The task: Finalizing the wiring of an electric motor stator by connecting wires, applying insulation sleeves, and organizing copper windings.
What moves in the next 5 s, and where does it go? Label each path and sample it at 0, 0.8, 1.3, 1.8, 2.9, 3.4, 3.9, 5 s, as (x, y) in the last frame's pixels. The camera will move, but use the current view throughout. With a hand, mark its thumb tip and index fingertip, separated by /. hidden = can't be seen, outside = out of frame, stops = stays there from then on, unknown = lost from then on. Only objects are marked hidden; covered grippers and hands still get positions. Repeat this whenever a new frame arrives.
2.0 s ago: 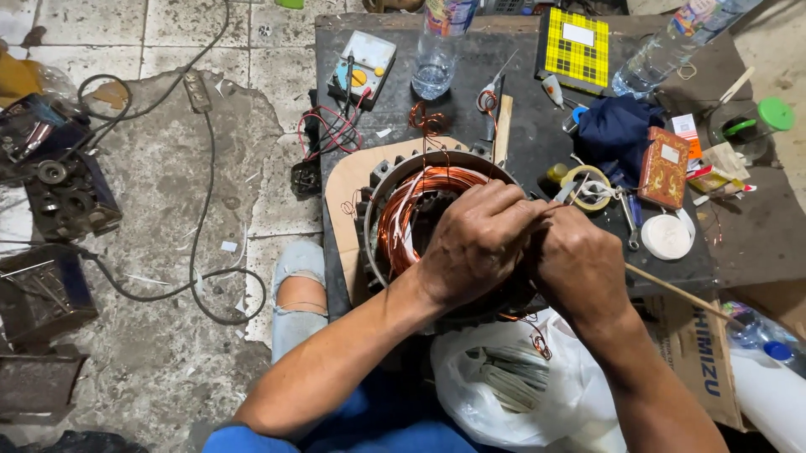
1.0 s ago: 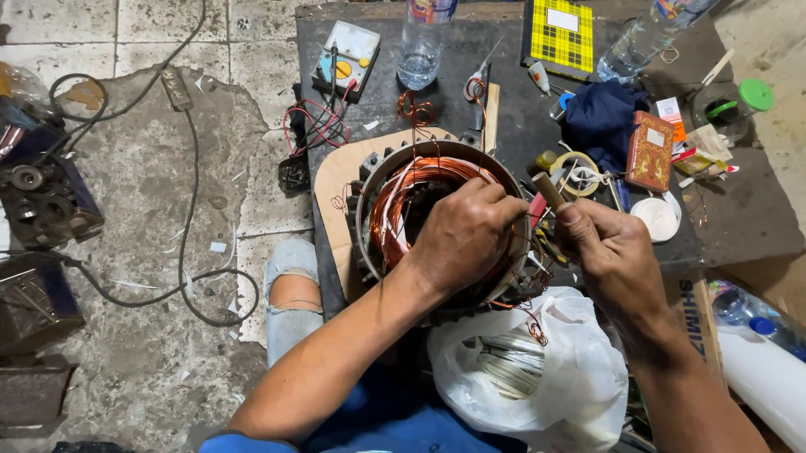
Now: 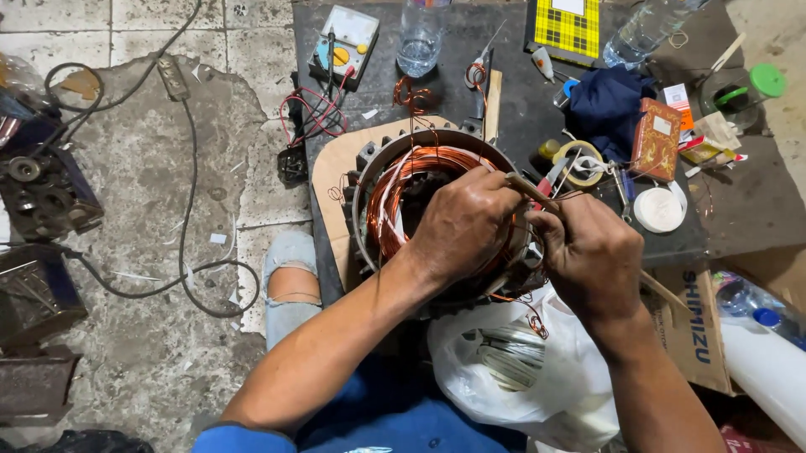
long thin wooden stick: (554, 208) (591, 213) hidden hidden (770, 265) (660, 370) (585, 206) hidden
thin copper lead wire: (542, 198) (579, 212) (550, 196) (540, 178) (600, 199) (572, 163) (405, 217) (394, 297)
left hand: (516, 195)/(515, 208) (522, 201)/(525, 195) (518, 193)/(524, 190) (529, 176)/(531, 175) (556, 205)/(563, 194) (572, 171)/(575, 161) (548, 194)/(552, 143) (398, 306)/(388, 297)
right hand: (524, 216)/(556, 222) (578, 197)/(599, 227) (736, 289)/(748, 268) (798, 301)/(762, 291) (680, 215)/(672, 225) (599, 320)/(612, 308) (598, 219)/(591, 217) (551, 196)/(550, 200)

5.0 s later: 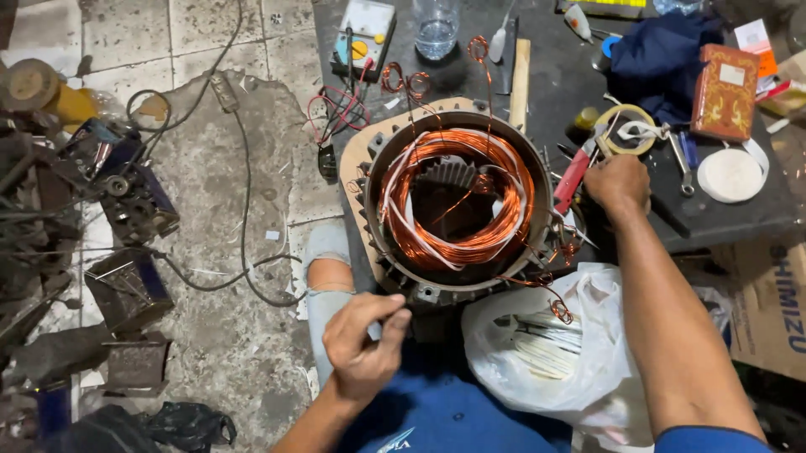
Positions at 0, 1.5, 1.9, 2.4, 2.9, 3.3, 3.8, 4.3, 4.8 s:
pale pink insulation sleeve: hidden (709, 271) (582, 327) (497, 319) (459, 325) (446, 322) (473, 293) (467, 258) (463, 248)
thin copper lead wire: (405, 299) (366, 225) (369, 242) (365, 245) (365, 248) (376, 252) (402, 257) (414, 257) (414, 256)
left hand: (410, 309)/(399, 300) (363, 233)/(363, 222) (368, 249)/(362, 245) (362, 253)/(357, 246) (365, 255)/(358, 247) (372, 264)/(371, 244) (389, 266)/(392, 238) (390, 258)/(402, 251) (390, 264)/(402, 251)
right hand: (597, 176)/(596, 181) (742, 325)/(724, 294) (608, 346)/(611, 321) (466, 322)/(470, 297) (421, 295)/(431, 291) (407, 286)/(417, 280) (422, 272)/(431, 263) (519, 273)/(522, 258) (517, 252)/(511, 241)

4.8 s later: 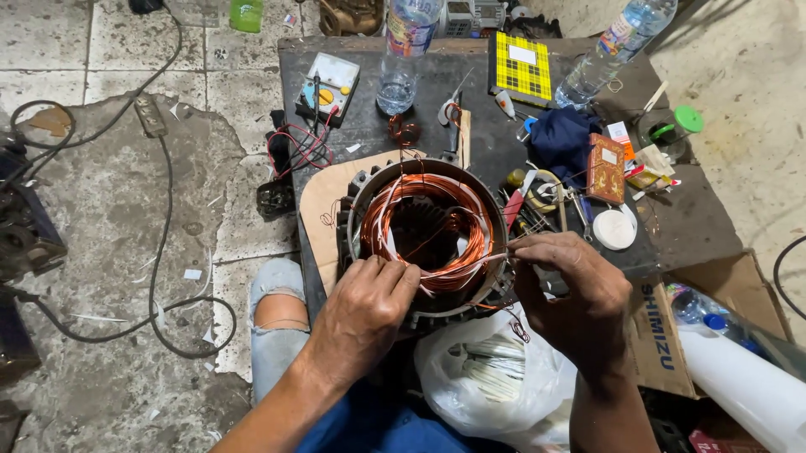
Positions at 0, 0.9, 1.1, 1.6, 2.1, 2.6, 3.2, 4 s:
pale pink insulation sleeve: (472, 264) (446, 317) (450, 326) (477, 388) (482, 278) (467, 274) (477, 262) (503, 271)
large dark metal scissors: (527, 231) (527, 231) (527, 231) (527, 231) (514, 245) (525, 267) (596, 306) (536, 344)
left hand: (396, 282)/(410, 269) (539, 353)/(549, 337) (544, 365)/(544, 351) (506, 395)/(509, 396) (466, 297)/(467, 291) (455, 289)/(456, 286) (463, 279)/(466, 279) (486, 288)/(492, 283)
right hand: (518, 267)/(522, 254) (549, 370)/(592, 365) (542, 379)/(580, 376) (513, 268)/(511, 261) (507, 259)/(512, 246) (540, 278)/(531, 263) (592, 336)/(589, 295) (510, 381)/(538, 367)

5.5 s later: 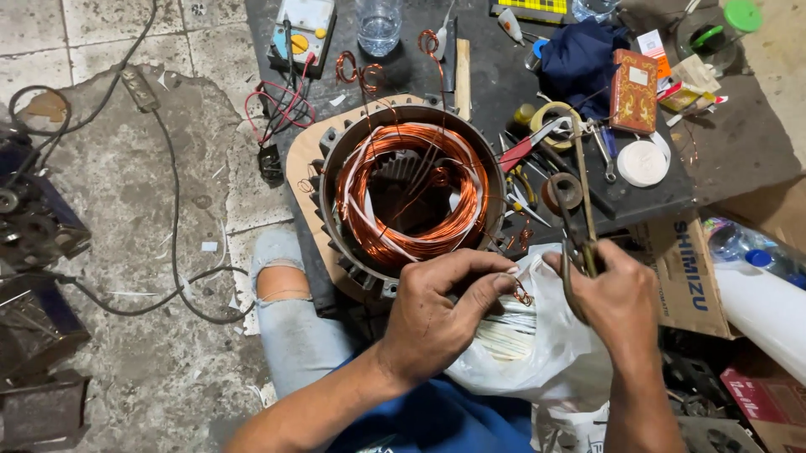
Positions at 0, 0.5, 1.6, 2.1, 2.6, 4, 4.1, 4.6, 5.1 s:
pale pink insulation sleeve: (511, 271) (431, 245) (633, 206) (612, 257) (611, 285) (604, 340) (612, 340) (658, 265) (672, 264)
large dark metal scissors: (573, 249) (506, 221) stops
thin copper lead wire: hidden hidden (400, 210) (431, 248) (444, 273) (495, 287) (502, 284) (488, 257) (487, 257)
left hand: (504, 283)/(513, 267) (428, 249)/(434, 238) (394, 245)/(386, 195) (409, 267)/(418, 248) (423, 285)/(426, 267) (472, 306)/(488, 290) (480, 304)/(492, 286) (449, 289)/(473, 256) (460, 285)/(479, 257)
right hand: (547, 261)/(580, 274) (566, 206)/(573, 205) (513, 285)/(510, 260) (523, 298)/(516, 278) (493, 317)/(501, 287) (512, 290)/(529, 278) (514, 284)/(528, 276) (590, 265)/(589, 236) (565, 265)/(566, 236)

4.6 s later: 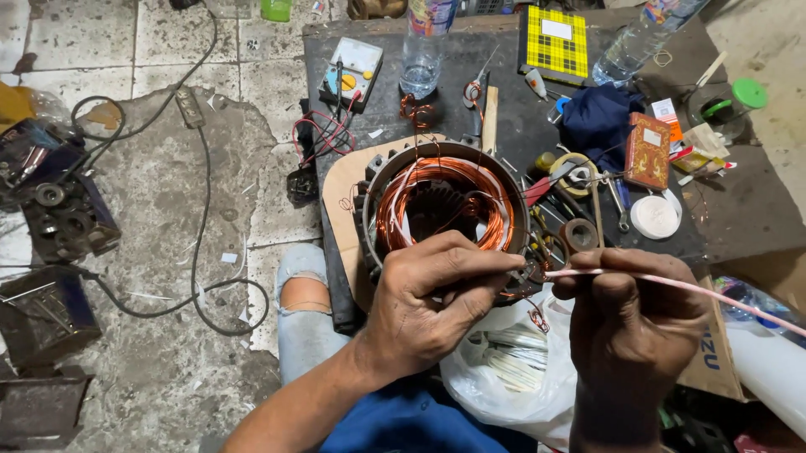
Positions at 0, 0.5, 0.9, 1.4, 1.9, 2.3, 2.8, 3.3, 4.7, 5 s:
pale pink insulation sleeve: (680, 284) (694, 283) (671, 266) (674, 270) (683, 275) (684, 286) (697, 264) (692, 271) (525, 212) (475, 216)
thin copper lead wire: (529, 266) (528, 266) (528, 266) (532, 267) (534, 268) (530, 268) (534, 266) (534, 268) (404, 260) (389, 262)
left hand: (490, 292)/(516, 263) (500, 290)/(521, 265) (501, 292)/(523, 267) (501, 294)/(525, 267) (502, 293)/(526, 266) (501, 294)/(525, 266) (503, 285)/(529, 256) (504, 288)/(526, 263) (401, 274)/(403, 256) (388, 271)/(388, 253)
right hand: (620, 280)/(618, 258) (598, 277)/(599, 254) (597, 270)/(593, 249) (594, 267)/(591, 252) (607, 268)/(594, 255) (595, 272)/(590, 258) (599, 258)/(581, 250) (586, 276)/(591, 256) (407, 282)/(405, 272) (394, 280)/(393, 278)

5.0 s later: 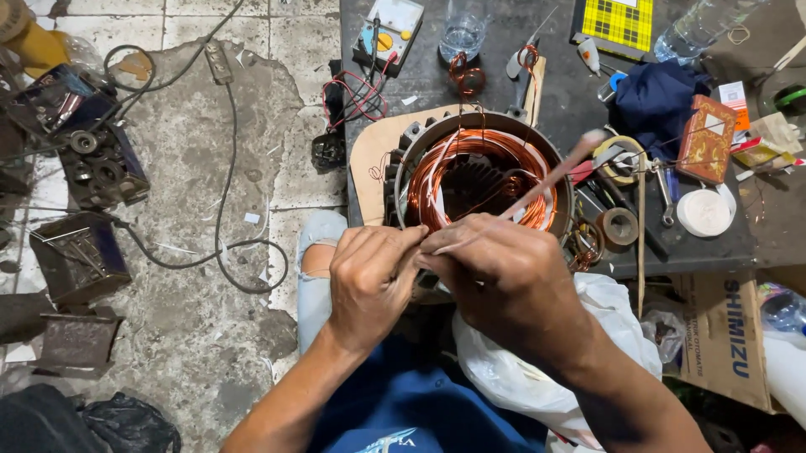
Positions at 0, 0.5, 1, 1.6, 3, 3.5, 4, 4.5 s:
pale pink insulation sleeve: (529, 198) (416, 206) hidden hidden hidden hidden hidden hidden
thin copper lead wire: (423, 239) (410, 236) (425, 241) (441, 240) (438, 233) (430, 228) (471, 208) (484, 192)
left hand: (421, 248)/(423, 229) (419, 249)/(422, 212) (411, 236)/(403, 231) (428, 237)/(411, 238) (429, 236)/(429, 224) (440, 236)/(433, 226) (431, 230)/(429, 218) (427, 228)/(424, 216)
right hand: (431, 259)/(431, 257) (407, 241)/(418, 246) (470, 242)/(469, 232) (470, 236)/(468, 229) (465, 254)/(468, 231) (597, 232)/(604, 209) (531, 179)/(524, 174) (564, 138)/(564, 141)

